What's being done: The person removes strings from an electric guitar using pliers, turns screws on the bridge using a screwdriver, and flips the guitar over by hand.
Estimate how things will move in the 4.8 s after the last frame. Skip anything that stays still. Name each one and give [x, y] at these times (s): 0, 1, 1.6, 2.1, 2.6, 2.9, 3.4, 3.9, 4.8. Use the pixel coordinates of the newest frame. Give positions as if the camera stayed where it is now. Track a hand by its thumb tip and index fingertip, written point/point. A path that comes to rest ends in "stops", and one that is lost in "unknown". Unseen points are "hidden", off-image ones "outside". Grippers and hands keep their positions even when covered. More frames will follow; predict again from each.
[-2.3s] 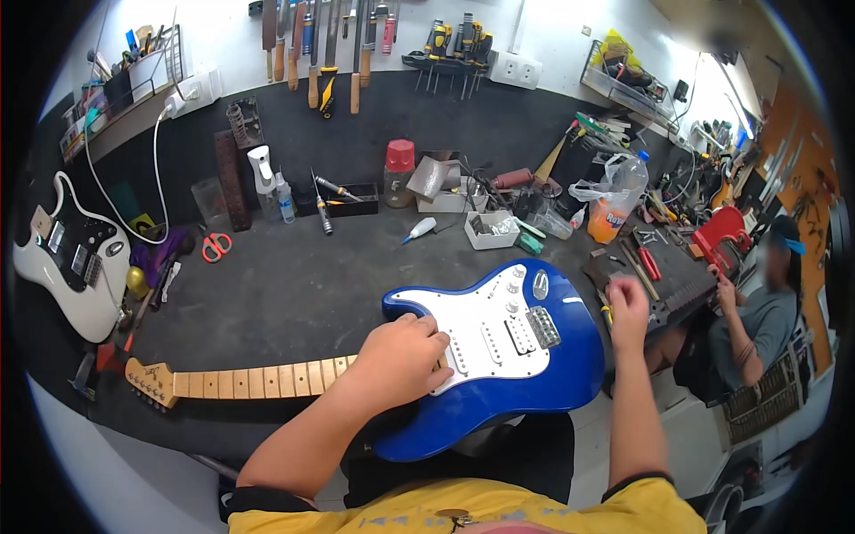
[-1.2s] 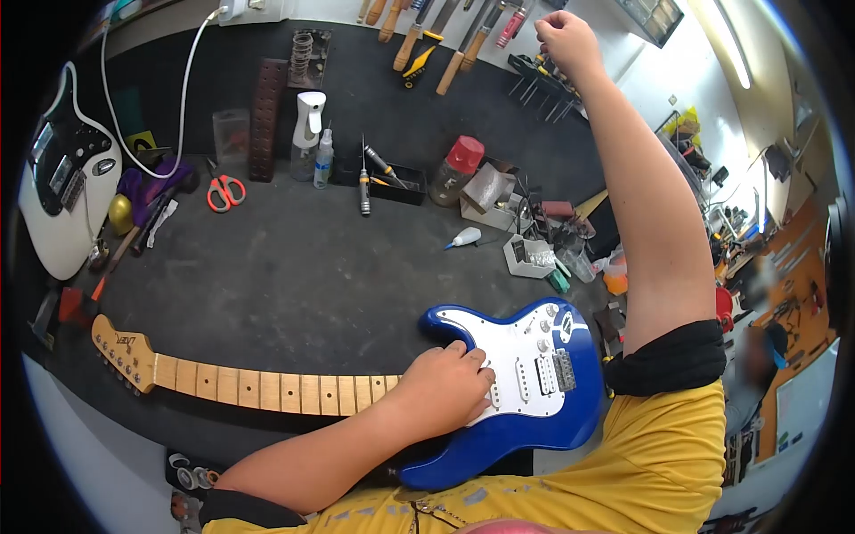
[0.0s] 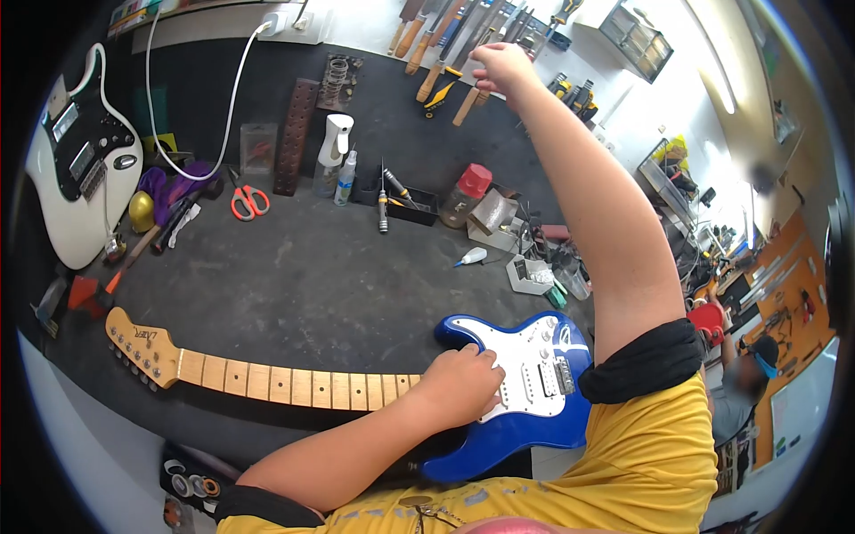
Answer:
blue electric guitar: [510, 383] [516, 387] [513, 387] [502, 386] [511, 384] [528, 384] stops
gray and yellow precision screwdriver: [383, 206] [383, 206] [383, 206] [384, 206] [499, 214] [641, 357] [638, 378] [622, 375] [609, 373]
left hand: [490, 400]/[490, 378] [492, 399]/[487, 377] [492, 400]/[488, 379] [489, 396]/[487, 376] [490, 397]/[486, 377] [506, 407]/[507, 383] [473, 466]/[501, 427] [473, 459]/[502, 427] [476, 455]/[499, 427]
right hand: [469, 56]/[470, 57] [485, 150]/[483, 147] [524, 180]/[521, 182] [395, 233]/[391, 216] [505, 228]/[510, 217] [655, 351]/[651, 343] [647, 373]/[646, 364] [629, 365]/[625, 363] [607, 371]/[614, 366]

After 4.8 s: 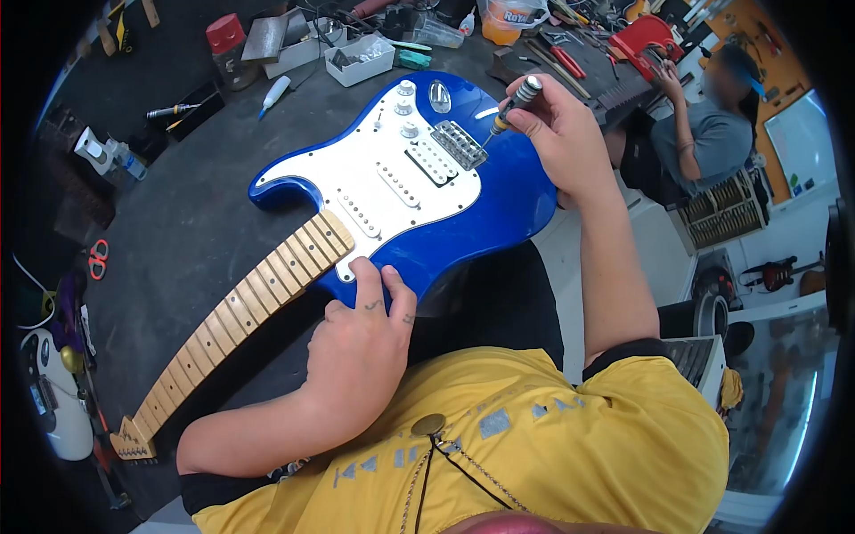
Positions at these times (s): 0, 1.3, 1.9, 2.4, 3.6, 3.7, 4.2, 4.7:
gray and yellow precision screwdriver: [509, 112] [518, 100] [490, 103] [492, 106] [501, 96] [496, 99] [479, 116] [501, 83]
left hand: [378, 327]/[379, 276] [377, 328]/[380, 276] [379, 326]/[381, 277] [377, 329]/[381, 277] [396, 336]/[381, 275] stops
right hand: [503, 111]/[513, 98] [526, 89]/[524, 81] [485, 99]/[493, 83] [483, 106]/[492, 99] [500, 86]/[500, 83] [494, 90]/[497, 86] [466, 120]/[476, 115] [493, 79]/[498, 77]

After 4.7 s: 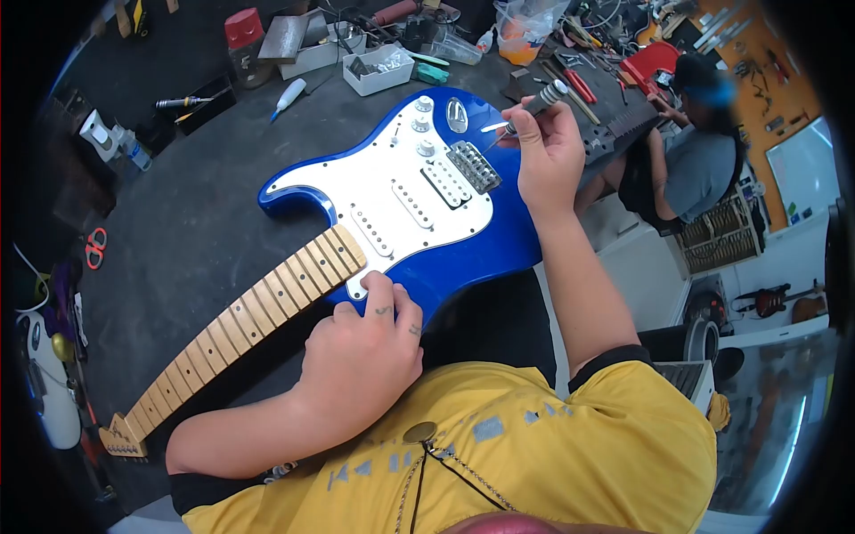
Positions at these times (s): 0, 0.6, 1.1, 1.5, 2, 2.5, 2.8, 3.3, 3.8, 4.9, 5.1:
gray and yellow precision screwdriver: [526, 113] [502, 115] [494, 129] [532, 111] [498, 114] [513, 117] [533, 112] [495, 108] [497, 109] stops
right hand: [518, 107]/[521, 105] [489, 115]/[499, 112] [483, 133]/[493, 132] [525, 102]/[526, 102] [483, 116]/[494, 117] [491, 118]/[494, 118] [517, 105]/[514, 107] [478, 111]/[484, 113] [472, 116]/[485, 121] [476, 64]/[493, 47] [552, 5]/outside

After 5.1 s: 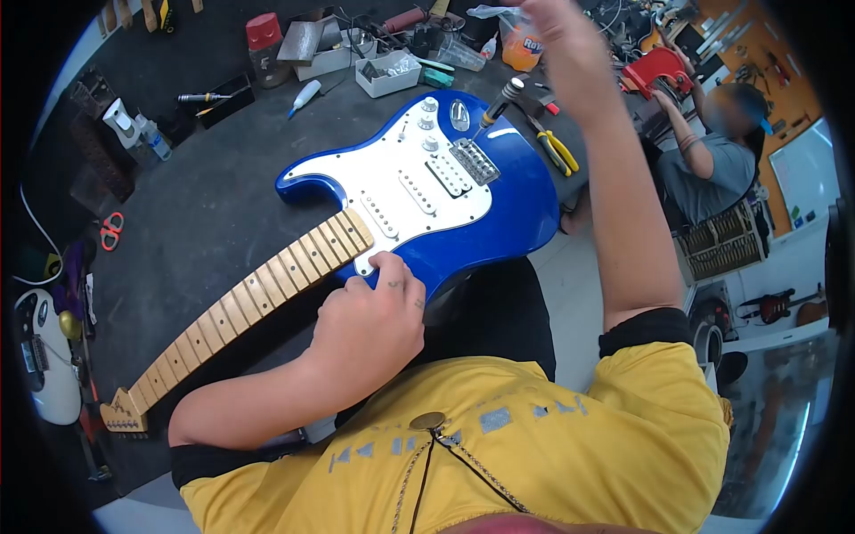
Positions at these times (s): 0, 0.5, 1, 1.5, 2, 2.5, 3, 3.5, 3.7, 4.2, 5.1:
blue electric guitar: [398, 204] [397, 204] [398, 204] [398, 203] [399, 207] [399, 206] [399, 205] [403, 203] [404, 201] [418, 97] [338, 75]
gray and yellow precision screwdriver: [494, 108] [494, 109] [494, 101] [486, 105] [495, 102] [486, 114] outside [333, 100] stops
left hand: [402, 326]/[392, 276] [402, 325]/[391, 274] [401, 322]/[391, 274] [401, 323]/[392, 273] [397, 325]/[392, 272] [399, 325]/[392, 270] [399, 326]/[389, 270] [377, 332]/[394, 274] [377, 336]/[397, 275] [253, 209]/[276, 102] [209, 66]/[201, 37]
right hand: [535, 12]/[514, 5] [529, 52]/[502, 75] [514, 49]/[508, 94] [496, 62]/[490, 109] [515, 58]/[502, 104] [494, 71]/[484, 117] [458, 8]/[439, 14] [425, 102]/[417, 72] [589, 149]/[585, 139] [524, 176]/[526, 173] [513, 184]/[517, 182]

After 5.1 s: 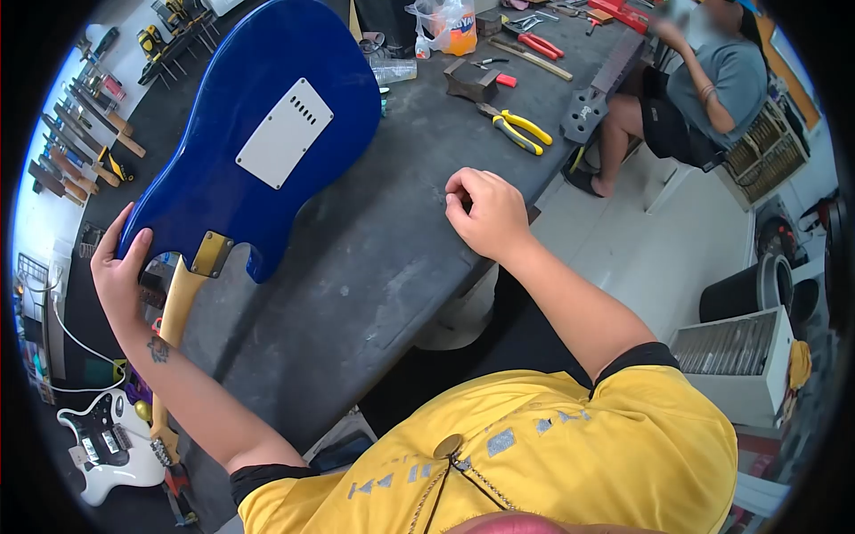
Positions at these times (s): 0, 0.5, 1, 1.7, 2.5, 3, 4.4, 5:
blue electric guitar: [247, 174] [258, 182] [339, 239] [339, 272] [339, 272] [334, 270] [246, 282] [336, 285]
left hand: [145, 230]/[134, 206] [170, 275]/[144, 255] [329, 391]/[295, 368] [365, 392]/[336, 376] [369, 392]/[331, 375] [349, 421]/[327, 385] [200, 403]/[197, 388] [249, 425]/[258, 411]
right hand: [454, 199]/[458, 194] [466, 190]/[473, 174] [532, 151]/[525, 143] [515, 151]/[511, 153] [519, 149]/[516, 152] [534, 152]/[527, 146] [431, 104]/[423, 89] [430, 118]/[471, 120]

